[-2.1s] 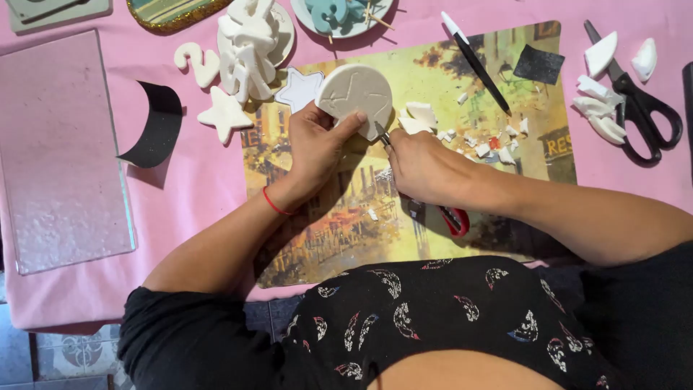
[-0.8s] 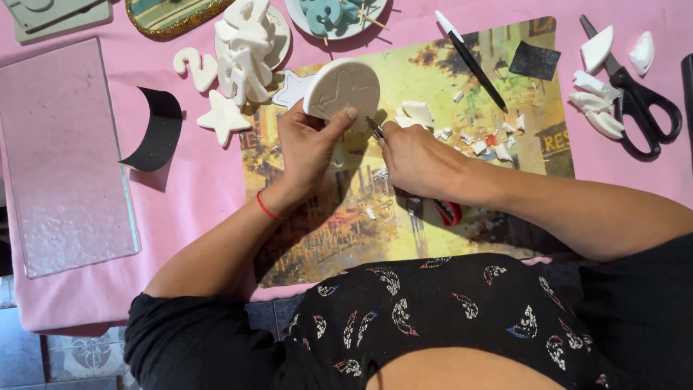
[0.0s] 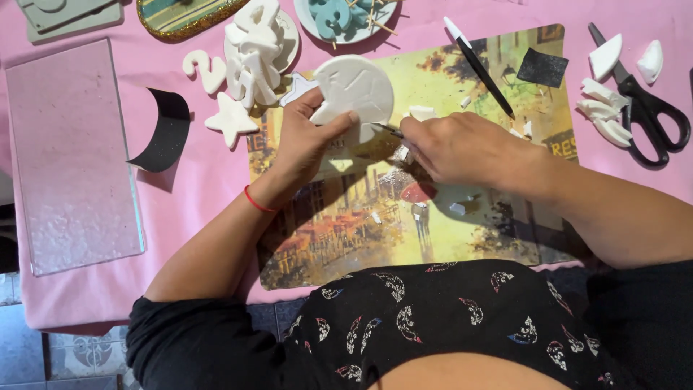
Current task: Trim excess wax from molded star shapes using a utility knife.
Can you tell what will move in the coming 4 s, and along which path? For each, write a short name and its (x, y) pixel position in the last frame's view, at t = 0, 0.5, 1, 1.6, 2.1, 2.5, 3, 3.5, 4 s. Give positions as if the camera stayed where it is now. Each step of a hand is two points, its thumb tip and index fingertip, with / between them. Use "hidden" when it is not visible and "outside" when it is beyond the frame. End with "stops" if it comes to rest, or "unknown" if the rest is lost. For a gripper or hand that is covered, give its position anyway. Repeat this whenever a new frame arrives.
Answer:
white wax piece with star outline: (355, 94) (368, 92) (373, 95) (370, 96) (369, 98) (366, 97) (346, 84) (358, 105) (342, 95)
red and black utility knife: (424, 152) (421, 150) (422, 156) (419, 157) (417, 156) (423, 156) (429, 125) (423, 128) (441, 122)
left hand: (364, 117)/(349, 96) (362, 100)/(350, 83) (367, 109)/(350, 92) (368, 110)/(353, 95) (366, 111)/(350, 96) (359, 110)/(345, 100) (367, 105)/(341, 94) (383, 127)/(363, 108) (374, 117)/(356, 97)
right hand: (415, 143)/(420, 144) (415, 139)/(413, 131) (416, 139)/(416, 142) (410, 141)/(411, 145) (411, 141)/(413, 144) (437, 153)/(435, 149) (381, 113)/(393, 96) (381, 135)/(396, 123) (405, 105)/(410, 98)

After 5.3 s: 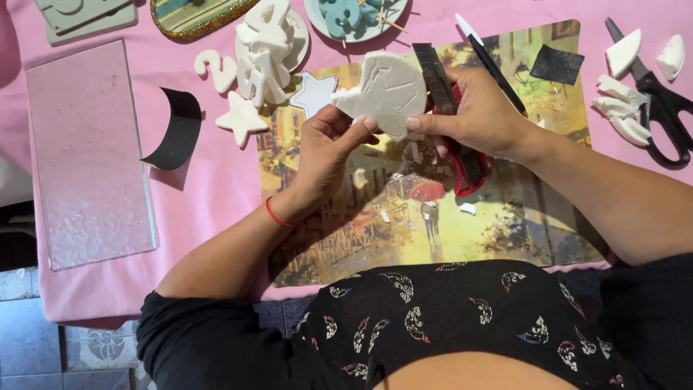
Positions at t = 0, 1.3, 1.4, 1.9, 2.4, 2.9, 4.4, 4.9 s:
white wax piece with star outline: (384, 92) (364, 92) (363, 91) (369, 97) (375, 99) (372, 100) (373, 103) (379, 102)
red and black utility knife: (447, 119) (439, 155) (437, 160) (433, 164) stops
left hand: (369, 126)/(370, 113) (376, 114)/(351, 96) (376, 116)/(352, 94) (382, 118)/(357, 99) (384, 123)/(362, 108) (381, 123)/(358, 101) (384, 123)/(364, 106) (386, 126)/(365, 108)
right hand: (413, 129)/(414, 109) (418, 133)/(425, 138) (413, 136)/(425, 144) (410, 140)/(424, 149) (412, 145)/(419, 153) stops

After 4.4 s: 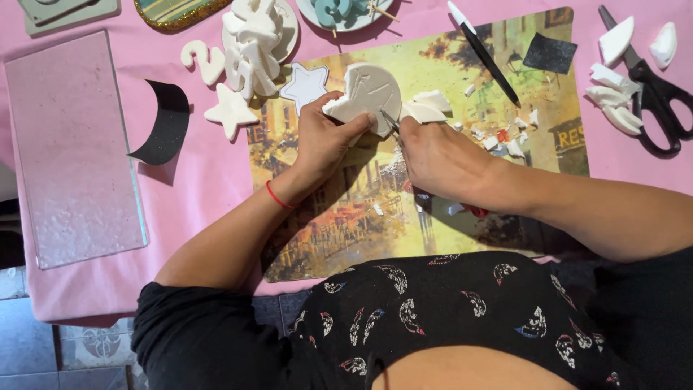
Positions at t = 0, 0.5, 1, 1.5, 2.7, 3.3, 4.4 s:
red and black utility knife: (427, 165) (430, 163) (432, 164) (429, 164) (433, 152) stops
left hand: (379, 118)/(358, 101) (380, 122)/(360, 103) (380, 121)/(359, 103) (385, 118)/(360, 103) (360, 123)/(353, 103) (370, 128)/(358, 97) (371, 115)/(360, 107)
right hand: (409, 137)/(415, 146) (410, 139)/(415, 146) (412, 147)/(417, 151) (408, 148)/(417, 148) (424, 148)/(426, 143) (420, 150)/(425, 149) (410, 138)/(419, 144)

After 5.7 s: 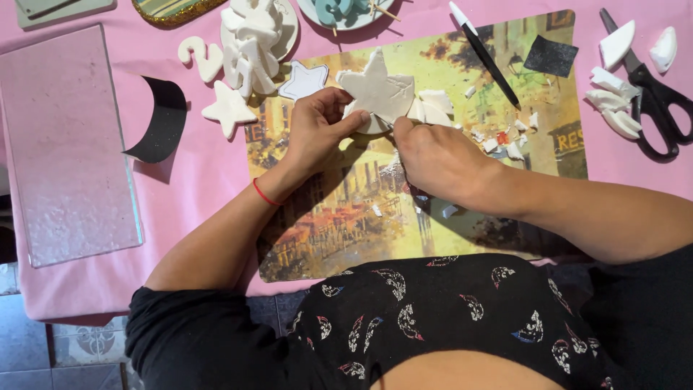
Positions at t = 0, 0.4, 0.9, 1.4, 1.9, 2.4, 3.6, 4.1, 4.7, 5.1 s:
white wax piece with star outline: (377, 93) (377, 94) (379, 94) (376, 93) (340, 70) (370, 102) (362, 98) stops
red and black utility knife: (423, 157) (422, 156) (426, 157) (428, 156) (443, 162) (428, 128) (432, 149) (421, 165) stops
left hand: (369, 115)/(357, 106) (369, 114)/(356, 106) (374, 116)/(364, 105) (368, 113)/(356, 105) (333, 93)/(322, 91) (385, 119)/(364, 104) (372, 115)/(353, 97) (374, 118)/(353, 100) stops
right hand: (412, 139)/(415, 145) (411, 140)/(414, 144) (413, 142)/(416, 146) (410, 152)/(420, 146) (444, 141)/(440, 142) (384, 131)/(397, 104) (408, 127)/(416, 135) (397, 142)/(410, 149) stops

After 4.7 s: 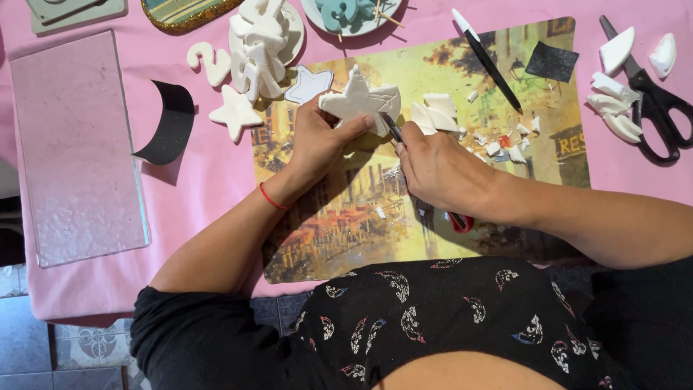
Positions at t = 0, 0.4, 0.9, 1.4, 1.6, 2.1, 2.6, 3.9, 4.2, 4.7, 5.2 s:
white wax piece with star outline: (361, 103) (361, 101) (362, 103) (362, 103) (362, 104) (363, 105) (365, 105) (365, 112) (364, 114) (331, 96) (363, 120)
red and black utility knife: (423, 171) (423, 170) (422, 173) (422, 171) (420, 172) (419, 173) (426, 175) (427, 181) (427, 180) (427, 168) (433, 139)
left hand: (378, 121)/(357, 108) (377, 120)/(356, 108) (379, 120)/(357, 107) (378, 123)/(357, 106) (377, 124)/(357, 108) (380, 124)/(361, 107) (379, 126)/(361, 110) (378, 136)/(358, 118) (378, 135)/(361, 122) (360, 119)/(338, 107) (382, 140)/(365, 121)
right hand: (400, 148)/(412, 157) (401, 146)/(410, 155) (401, 151)/(407, 157) (403, 147)/(408, 152) (401, 150)/(408, 155) (400, 150)/(405, 156) (405, 154)/(409, 159) (404, 163)/(407, 164) (401, 159)/(404, 162) (404, 151)/(408, 153) (395, 138)/(405, 115)

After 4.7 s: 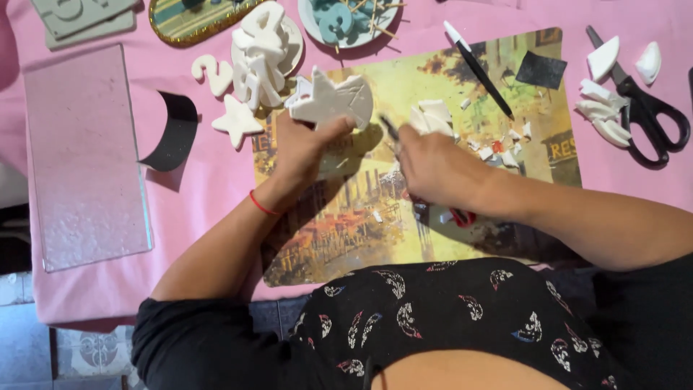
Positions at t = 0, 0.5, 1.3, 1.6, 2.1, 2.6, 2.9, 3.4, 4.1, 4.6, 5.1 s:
white wax piece with star outline: (332, 103) (363, 125) (362, 97) (362, 94) (366, 94) (372, 94) (372, 96) (376, 99) (382, 101) stops
red and black utility knife: (426, 171) (431, 143) (434, 142) (461, 123) (436, 155) (429, 160) (428, 157) (429, 160) (424, 170) (422, 171) (418, 175)
left hand: (360, 125)/(339, 114) (381, 145)/(366, 127) (380, 131)/(352, 127) (360, 130)/(353, 123) (366, 125)/(357, 113) (370, 124)/(361, 112) (363, 122)/(357, 110) (356, 120)/(354, 102) (366, 126)/(365, 103) stops
right hand: (404, 155)/(407, 157) (394, 143)/(404, 121) (409, 108)/(413, 123) (439, 108)/(451, 103) (414, 139)/(426, 142) (406, 143)/(417, 147) (407, 140)/(421, 143) (407, 143)/(421, 147) (398, 149)/(413, 157) (403, 149)/(411, 158) (405, 155)/(408, 160)

